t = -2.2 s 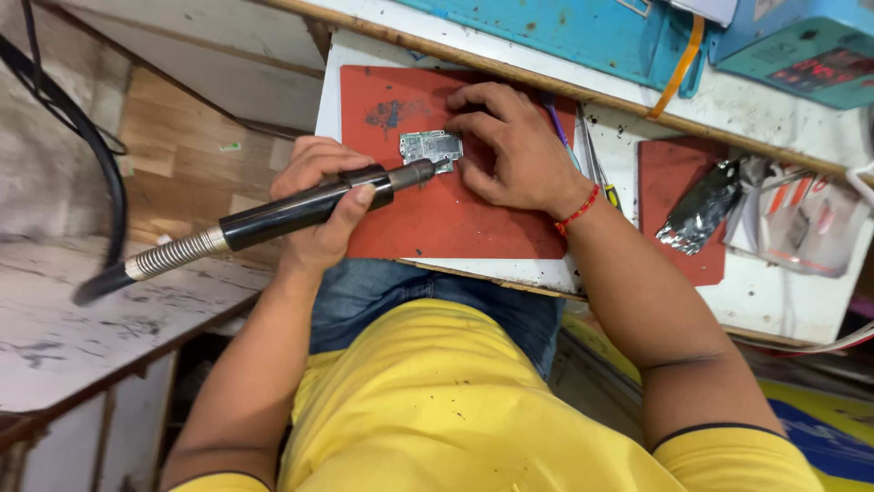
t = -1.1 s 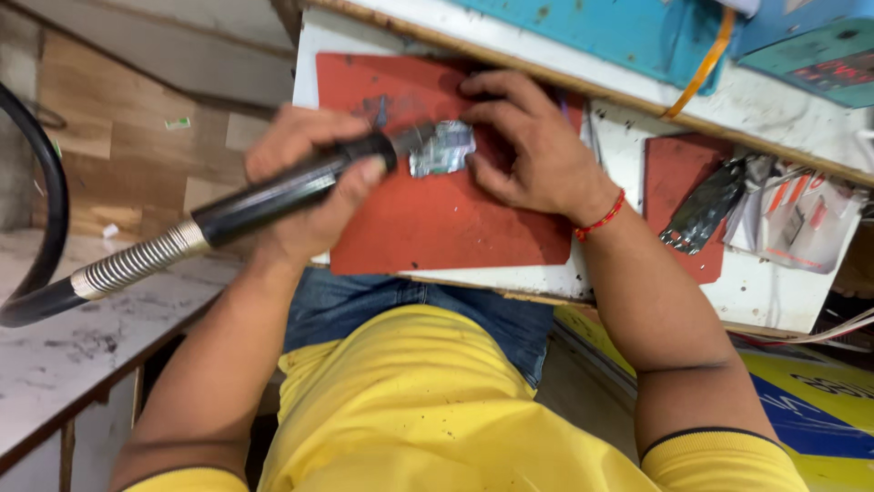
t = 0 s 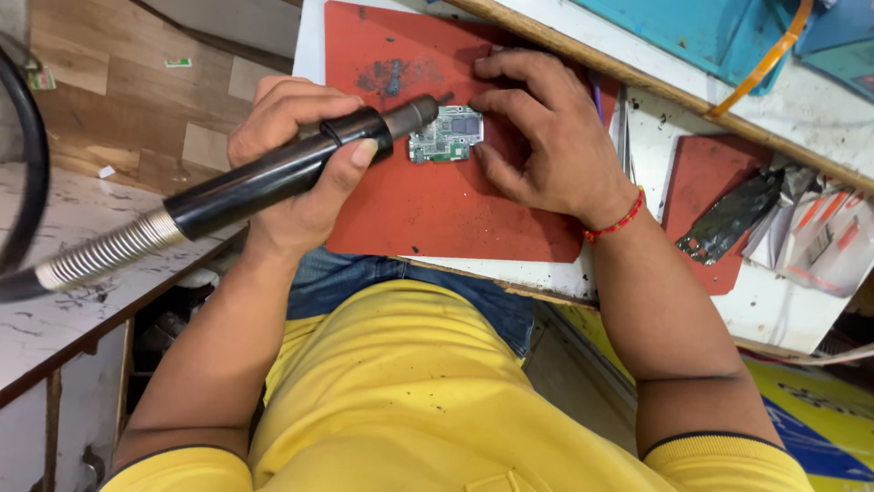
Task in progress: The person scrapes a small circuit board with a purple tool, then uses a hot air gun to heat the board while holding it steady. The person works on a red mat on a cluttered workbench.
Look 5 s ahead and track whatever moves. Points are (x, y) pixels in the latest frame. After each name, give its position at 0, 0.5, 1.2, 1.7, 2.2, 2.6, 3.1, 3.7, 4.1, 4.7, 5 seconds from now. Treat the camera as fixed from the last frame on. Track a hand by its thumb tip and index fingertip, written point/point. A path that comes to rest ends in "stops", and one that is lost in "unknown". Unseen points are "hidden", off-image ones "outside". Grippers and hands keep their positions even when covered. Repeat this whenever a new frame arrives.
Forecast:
black hot air gun: (240, 193) (236, 207) (244, 207) (251, 209) (237, 190) (260, 207) (250, 199) (239, 190) (247, 189) (252, 200) (242, 191)
small green circuit board: (447, 134) (439, 118) (450, 109) (449, 118) (451, 118) (448, 122) (447, 129) (450, 127) (453, 123) (464, 114) (462, 119)
left hand: (381, 163)/(361, 124) (378, 167)/(354, 128) (366, 151)/(342, 118) (372, 158)/(353, 128) (372, 155)/(353, 118) (378, 158)/(359, 123) (370, 153)/(353, 122) (372, 157)/(357, 125) (383, 159)/(365, 124) (374, 150)/(357, 121) (373, 152)/(356, 121)

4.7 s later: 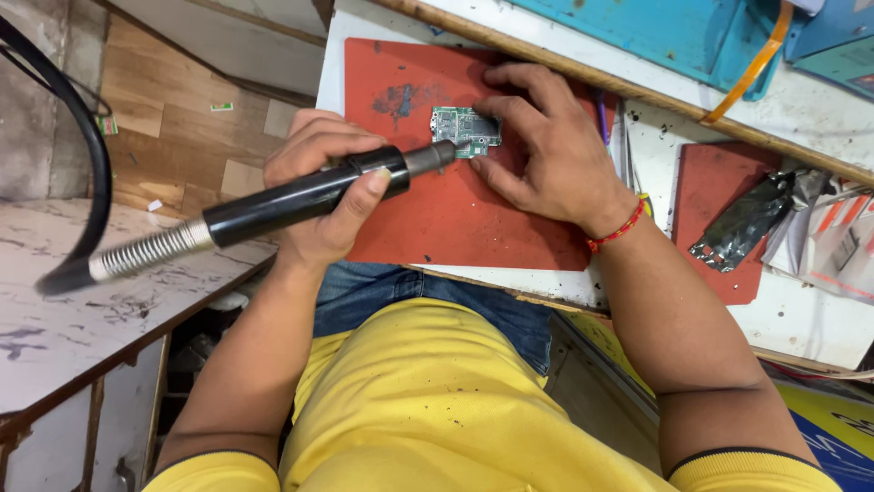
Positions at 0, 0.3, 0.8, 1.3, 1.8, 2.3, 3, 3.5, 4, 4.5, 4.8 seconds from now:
small green circuit board: (466, 130) (465, 134) (469, 130) (456, 155) (445, 140) (447, 139) (447, 139) (464, 132) stops
right hand: (479, 164)/(479, 105) (489, 163)/(482, 105) (492, 158)/(480, 102) (483, 178)/(474, 122) (487, 161)/(472, 102) (484, 154)/(479, 108) (487, 152)/(481, 109) (493, 156)/(484, 100) (498, 164)/(482, 109) stops

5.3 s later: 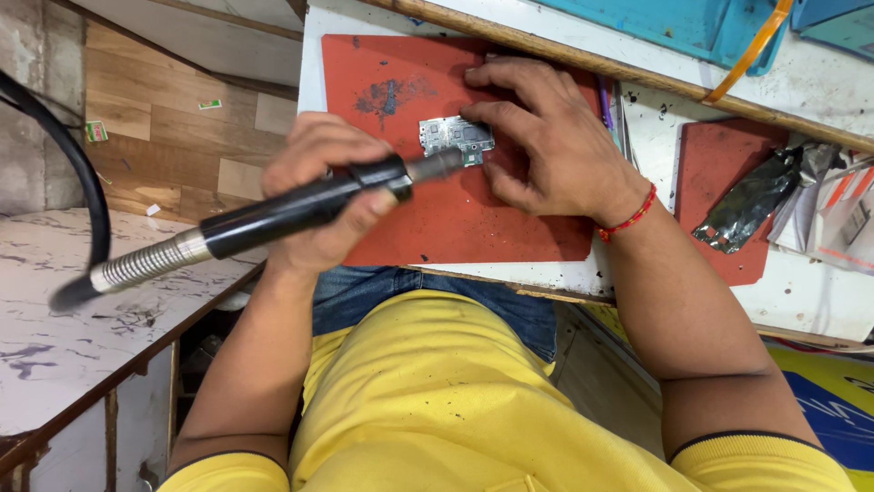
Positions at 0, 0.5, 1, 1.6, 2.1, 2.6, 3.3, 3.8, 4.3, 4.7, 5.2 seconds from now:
black hot air gun: (270, 219) (277, 218) (281, 222) (269, 207) (276, 212) (280, 218) (273, 217) (260, 213) (254, 206) (266, 216) (266, 204)
left hand: (389, 183)/(372, 150) (395, 181)/(373, 142) (395, 180)/(372, 145) (392, 175)/(370, 139) (393, 177)/(372, 141) (391, 177)/(368, 140) (383, 175)/(364, 144) (372, 167)/(356, 144) (371, 164)/(353, 139) (373, 173)/(357, 147) (381, 168)/(365, 141)
right hand: (497, 168)/(475, 109) (488, 152)/(475, 104) (489, 146)/(474, 102) (488, 150)/(474, 109) (488, 146)/(475, 104) (487, 145)/(475, 101) (490, 142)/(478, 94) (480, 153)/(471, 93) (485, 152)/(471, 95) (485, 155)/(471, 98) (481, 161)/(470, 106)

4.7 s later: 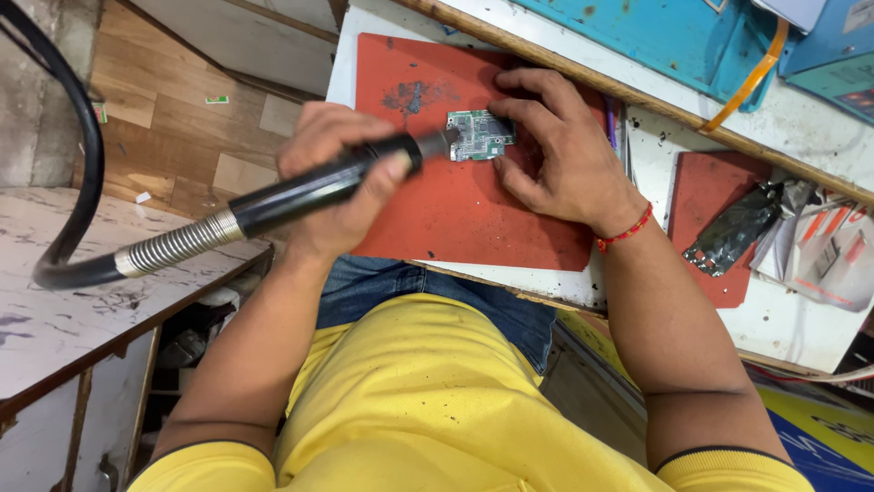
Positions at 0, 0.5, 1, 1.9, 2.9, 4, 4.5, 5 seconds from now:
left hand: (401, 166)/(385, 140) (410, 162)/(394, 135) (413, 164)/(395, 132) (419, 171)/(402, 136) (418, 183)/(403, 149) (396, 157)/(383, 134) (415, 162)/(398, 125) (422, 173)/(404, 132)

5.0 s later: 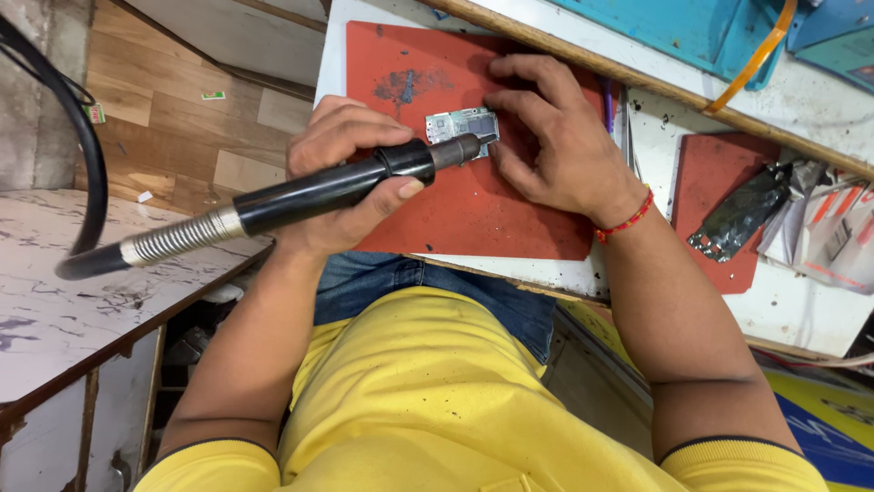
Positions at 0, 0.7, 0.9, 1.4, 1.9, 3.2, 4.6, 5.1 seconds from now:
black hot air gun: (299, 198) (307, 200) (299, 200) (292, 191) (294, 199) (278, 202) stops
left hand: (416, 171)/(396, 130) (416, 173)/(399, 134) (412, 170)/(397, 135) (410, 170)/(393, 135) (414, 177)/(397, 138) (391, 171)/(380, 145) (397, 176)/(375, 143) (398, 177)/(376, 145)

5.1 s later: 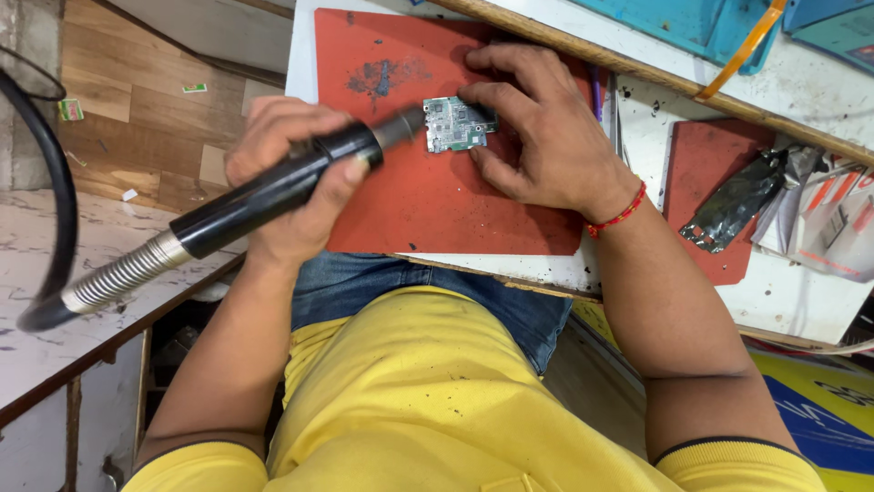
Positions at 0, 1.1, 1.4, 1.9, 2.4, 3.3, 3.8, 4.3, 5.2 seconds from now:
black hot air gun: (242, 208) (240, 206) (249, 214) (252, 216) (267, 218) (270, 206) (275, 218) stops
small green circuit board: (457, 123) (461, 127) (458, 124) (457, 126) (456, 121) (445, 132) (443, 135) stops
left hand: (371, 175)/(349, 141) (368, 177)/(347, 144) (376, 182)/(354, 146) (376, 173)/(355, 137) (384, 174)/(360, 133) (397, 184)/(374, 135) (400, 200)/(380, 150) (396, 190)/(375, 143) (397, 186)/(370, 138)

